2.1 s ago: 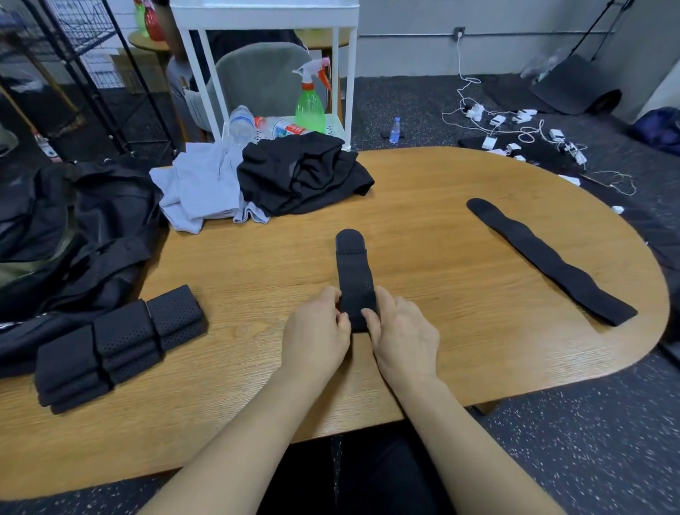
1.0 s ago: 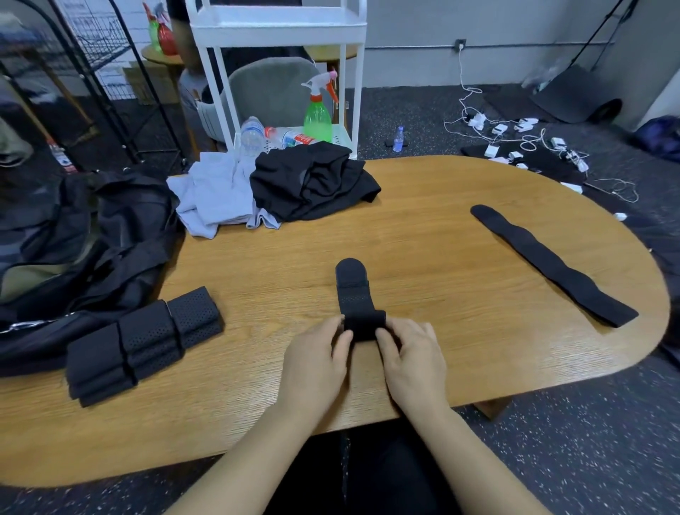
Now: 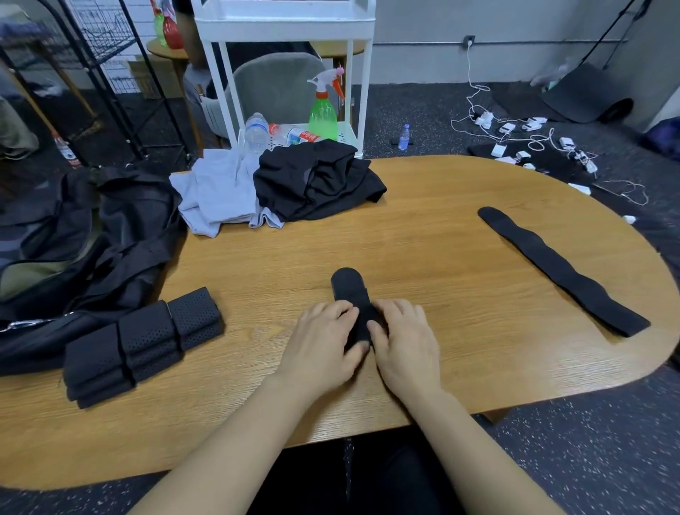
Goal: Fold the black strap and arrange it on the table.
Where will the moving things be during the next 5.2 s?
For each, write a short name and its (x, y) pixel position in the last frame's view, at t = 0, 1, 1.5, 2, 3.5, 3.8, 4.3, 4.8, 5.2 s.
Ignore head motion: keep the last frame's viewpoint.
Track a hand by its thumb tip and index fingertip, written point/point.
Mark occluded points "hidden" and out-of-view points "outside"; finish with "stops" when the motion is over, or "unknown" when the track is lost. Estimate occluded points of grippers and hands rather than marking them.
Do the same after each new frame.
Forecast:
black strap: (356, 308) (351, 319) (352, 324) (303, 340) (194, 308) (185, 305) stops
black strap: (559, 270) (559, 270) (559, 270) (559, 270) (559, 270) (559, 270) (559, 270) (551, 273) (455, 289)
left hand: (368, 335)/(361, 301) (335, 317)/(335, 325) (333, 319)/(336, 303) (281, 339)/(284, 311) (194, 354)/(178, 301) (304, 345)/(290, 297) (452, 318)/(448, 270) (443, 316)/(439, 277) (398, 325)/(386, 288)
right hand: (371, 322)/(374, 303) (362, 307)/(369, 307) (352, 317)/(366, 294) (290, 363)/(289, 319) (204, 311)/(192, 270) (317, 301)/(313, 272) (519, 272)/(519, 255) (517, 280)/(513, 287) (416, 296)/(419, 299)

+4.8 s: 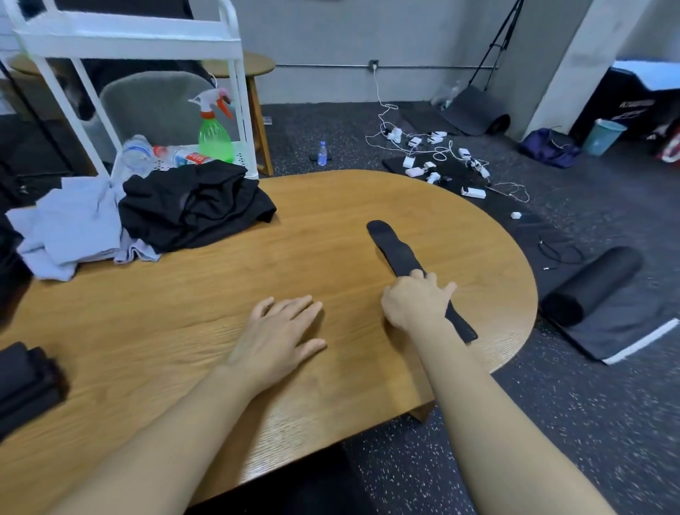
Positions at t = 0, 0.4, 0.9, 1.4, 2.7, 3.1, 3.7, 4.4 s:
black strap: (419, 278) (318, 311) (242, 351) (255, 331) (178, 347) (189, 337) (191, 325) (186, 344)
left hand: (327, 334)/(324, 294) (276, 353)/(270, 313) (239, 369)/(251, 342) (246, 387)/(261, 366) (217, 413)/(213, 362) (223, 387)/(212, 338) (227, 401)/(219, 380) (214, 424)/(220, 388)
right hand: (397, 287)/(399, 293) (297, 319)/(305, 319) (277, 338)/(282, 321) (286, 322)/(286, 298) (238, 420)/(235, 376) (236, 373)/(244, 346) (233, 370)/(246, 338) (246, 404)/(232, 371)

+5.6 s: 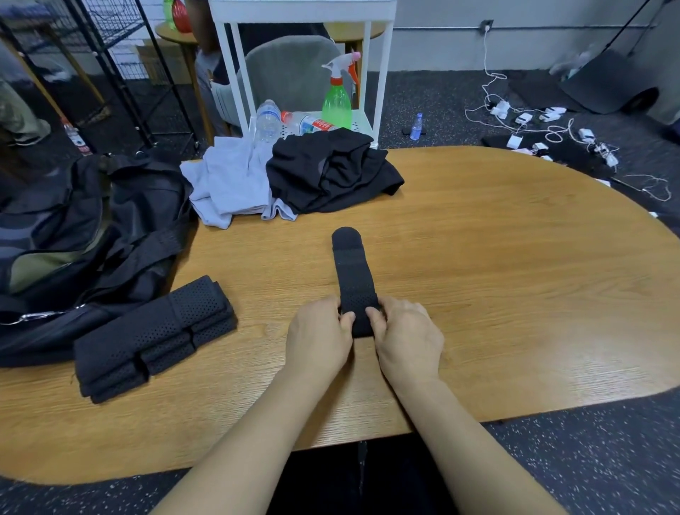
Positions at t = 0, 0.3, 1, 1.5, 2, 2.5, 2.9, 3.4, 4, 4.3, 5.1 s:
black strap: (355, 282) (358, 282) (356, 304) (355, 295) (348, 290) (349, 285) (349, 316) (349, 327) (344, 308) (346, 309) (291, 338)
left hand: (348, 306)/(341, 310) (352, 309)/(346, 285) (348, 363)/(351, 340) (347, 315)/(345, 316) (340, 301)/(338, 315) (342, 312)/(347, 296) (344, 354)/(346, 317) (332, 340)/(342, 323) (327, 300)/(328, 309) (333, 301)/(335, 278) (281, 345)/(276, 309)
right hand: (373, 301)/(379, 300) (371, 308)/(376, 292) (379, 361)/(368, 330) (376, 315)/(375, 303) (371, 295)/(371, 286) (371, 317)/(363, 294) (370, 359)/(352, 316) (365, 337)/(356, 323) (362, 292)/(365, 293) (356, 299)/(356, 283) (303, 360)/(294, 327)

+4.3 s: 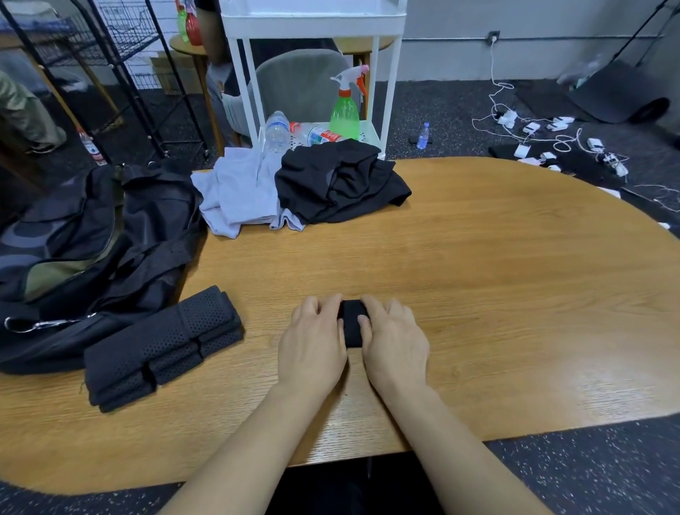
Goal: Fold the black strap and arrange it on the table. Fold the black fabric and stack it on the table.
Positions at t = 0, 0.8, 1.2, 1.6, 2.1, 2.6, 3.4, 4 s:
black strap: (353, 322) (303, 349) (157, 308) (156, 321) (169, 321) (161, 322) stops
pile of black fabric: (340, 182) (340, 182) (340, 182) (340, 182) (340, 182) (340, 182) (339, 172) (353, 194)
pile of light blue-gray fabric: (240, 191) (240, 191) (240, 191) (240, 191) (240, 191) (240, 191) (242, 184) (247, 211)
left hand: (340, 313)/(342, 289) (288, 357)/(283, 321) (151, 333)/(139, 301) (155, 352)/(149, 320) (163, 358)/(167, 319) (278, 308)/(285, 275) (278, 169)/(276, 156) (300, 214)/(287, 203)
right hand: (363, 311)/(363, 295) (309, 372)/(301, 339) (157, 329)/(159, 304) (173, 339)/(168, 306) (191, 341)/(179, 295) (309, 294)/(304, 260) (327, 179)/(339, 147) (315, 207)/(326, 184)

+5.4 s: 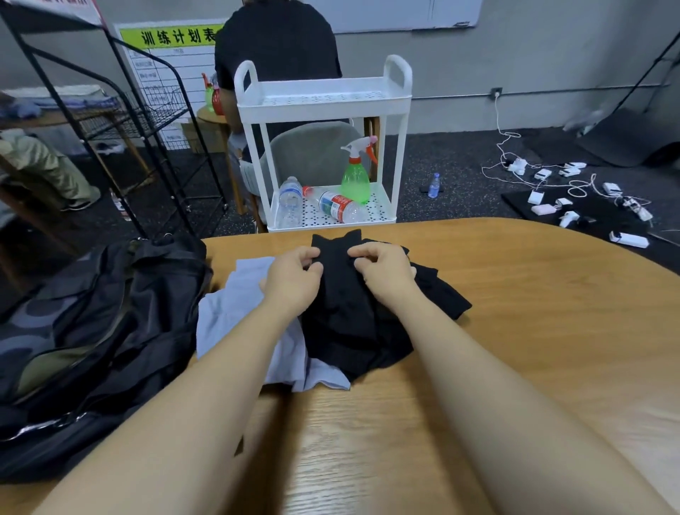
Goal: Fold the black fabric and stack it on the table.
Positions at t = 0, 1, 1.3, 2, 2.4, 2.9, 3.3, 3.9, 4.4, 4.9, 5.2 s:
black fabric sleeve: (345, 297) (493, 418) (493, 418) (498, 420) (512, 417) (500, 429) (504, 436) (502, 417) (494, 399) (499, 402) (499, 403)
left hand: (318, 262)/(320, 250) (440, 339)/(441, 322) (458, 349)/(463, 338) (487, 390)/(470, 340) (505, 445)/(497, 378) (482, 465)/(462, 393) outside/(487, 484) (474, 434)/(470, 450) (465, 398)/(453, 412) (455, 399)/(450, 412) (529, 493)/(503, 415)
right hand: (359, 256)/(345, 250) (566, 365)/(546, 347) (577, 359)/(561, 336) (513, 362)/(519, 328) (492, 403)/(500, 361) (535, 471)/(539, 407) outside/(528, 464) (533, 460)/(530, 469) (525, 421)/(533, 431) (559, 421)/(568, 447) (508, 482)/(497, 425)

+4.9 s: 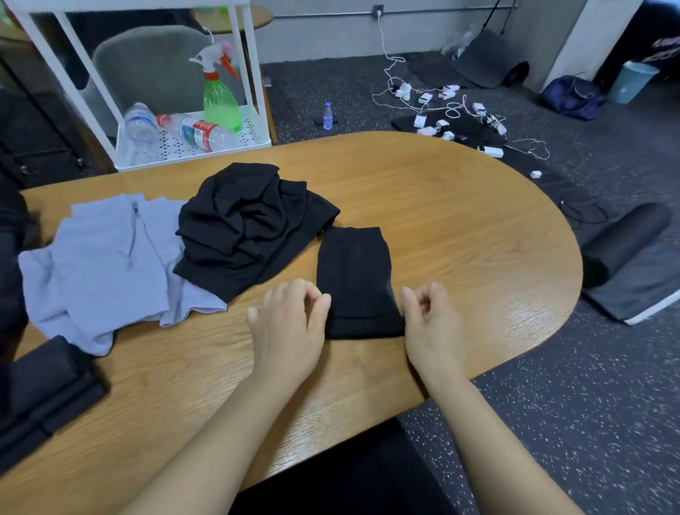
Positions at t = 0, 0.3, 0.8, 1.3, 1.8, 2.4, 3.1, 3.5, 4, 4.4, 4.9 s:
black fabric sleeve: (357, 284) (355, 283) (371, 290) (388, 297) (386, 288) (388, 299) (388, 311) (387, 312) (385, 294) (383, 288) (383, 285)
left hand: (321, 291)/(318, 303) (372, 342)/(360, 293) (353, 321)/(335, 321) (343, 306)/(347, 290) (389, 308)/(371, 307) (367, 302)/(374, 291) (375, 322)/(367, 313) (375, 381)/(375, 344) (362, 302)/(367, 318) (361, 288)/(357, 305) (358, 282)/(346, 285)
right hand: (405, 287)/(412, 305) (368, 344)/(361, 304) (366, 370)/(377, 338) (357, 351)/(359, 332) (412, 300)/(408, 291) (409, 316)/(408, 302) (415, 344)/(408, 323) (429, 386)/(403, 337) (405, 336)/(400, 309) (412, 290)/(415, 308) (419, 290)/(427, 296)

